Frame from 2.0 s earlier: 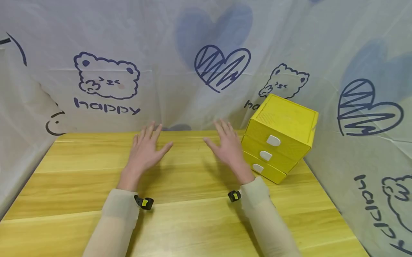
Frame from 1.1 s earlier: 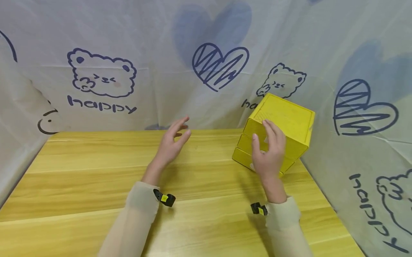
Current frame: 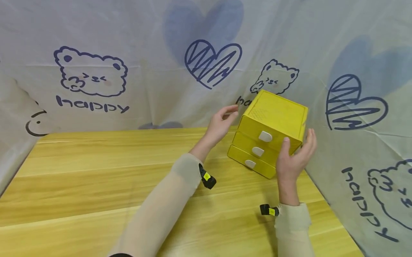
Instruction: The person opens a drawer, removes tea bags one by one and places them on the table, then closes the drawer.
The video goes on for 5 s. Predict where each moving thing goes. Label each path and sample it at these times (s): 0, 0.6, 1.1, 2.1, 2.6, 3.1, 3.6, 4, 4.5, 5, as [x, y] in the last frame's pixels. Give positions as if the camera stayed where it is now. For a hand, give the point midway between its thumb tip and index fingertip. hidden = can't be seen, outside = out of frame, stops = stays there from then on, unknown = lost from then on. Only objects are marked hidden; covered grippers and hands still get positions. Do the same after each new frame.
yellow three-drawer cabinet: [268, 132] [268, 133] [265, 133] [235, 134] [216, 135] [198, 132] [180, 126] [176, 124] stops
yellow drawer with white handle: [267, 136] [267, 137] [264, 137] [235, 142] [218, 144] [199, 142] [181, 136] [177, 133] stops
left hand: [235, 110] [244, 111] [240, 112] [210, 119] [190, 123] [170, 124] [152, 121] [147, 118] [147, 116] [144, 116]
right hand: [292, 133] [299, 133] [295, 133] [266, 131] [248, 129] [229, 123] [211, 116] [206, 113] stops

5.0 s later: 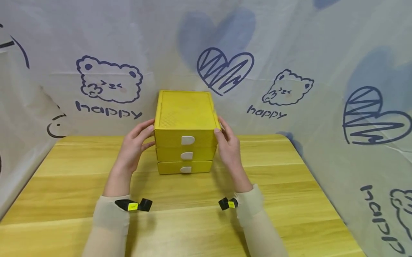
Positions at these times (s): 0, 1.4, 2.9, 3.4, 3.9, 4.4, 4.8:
yellow drawer with white handle: [187, 140] [187, 139] [187, 142] [187, 144] [188, 146] [188, 149] [188, 152]
right hand: [216, 123] [186, 140] [185, 142] [186, 146] [186, 153] [186, 160] [186, 166]

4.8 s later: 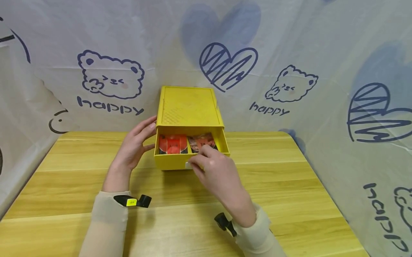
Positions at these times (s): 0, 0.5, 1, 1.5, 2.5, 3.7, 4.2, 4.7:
dark red patterned tea bag: [202, 142] [202, 142] [202, 142] [202, 142] [202, 142] [200, 151] stops
right hand: [189, 162] [188, 167] [188, 171] [190, 170] [211, 143] [200, 154] stops

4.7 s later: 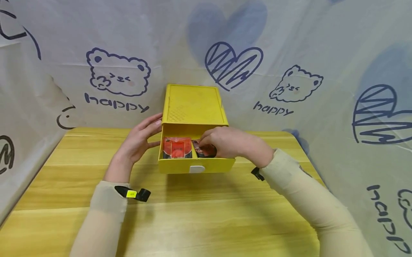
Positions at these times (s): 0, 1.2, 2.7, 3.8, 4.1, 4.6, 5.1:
dark red patterned tea bag: [205, 148] [203, 142] [222, 121] [241, 122] [240, 125] [239, 132] [236, 140]
right hand: [203, 152] [203, 142] [223, 125] [241, 124] [239, 128] [237, 134] [234, 140]

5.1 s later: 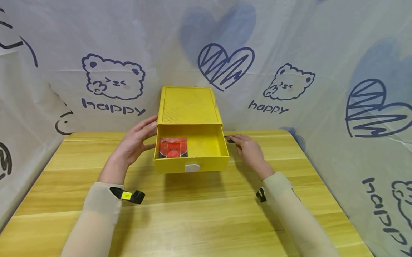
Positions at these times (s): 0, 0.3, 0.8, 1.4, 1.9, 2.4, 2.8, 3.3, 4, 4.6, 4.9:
right hand: [230, 139] [230, 141] [229, 143] [228, 145] [229, 146] [232, 135] [236, 125] [229, 114] [201, 126] [187, 145] [183, 147]

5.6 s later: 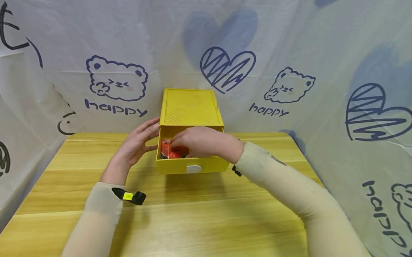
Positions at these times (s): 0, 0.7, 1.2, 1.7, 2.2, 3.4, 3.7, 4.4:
bright red and black tea bag: [174, 150] [174, 150] [175, 149] [175, 148] [178, 147] [184, 143] [186, 141] [193, 131]
right hand: [178, 154] [177, 154] [177, 153] [176, 150] [179, 147] [188, 143] [190, 141] [196, 132]

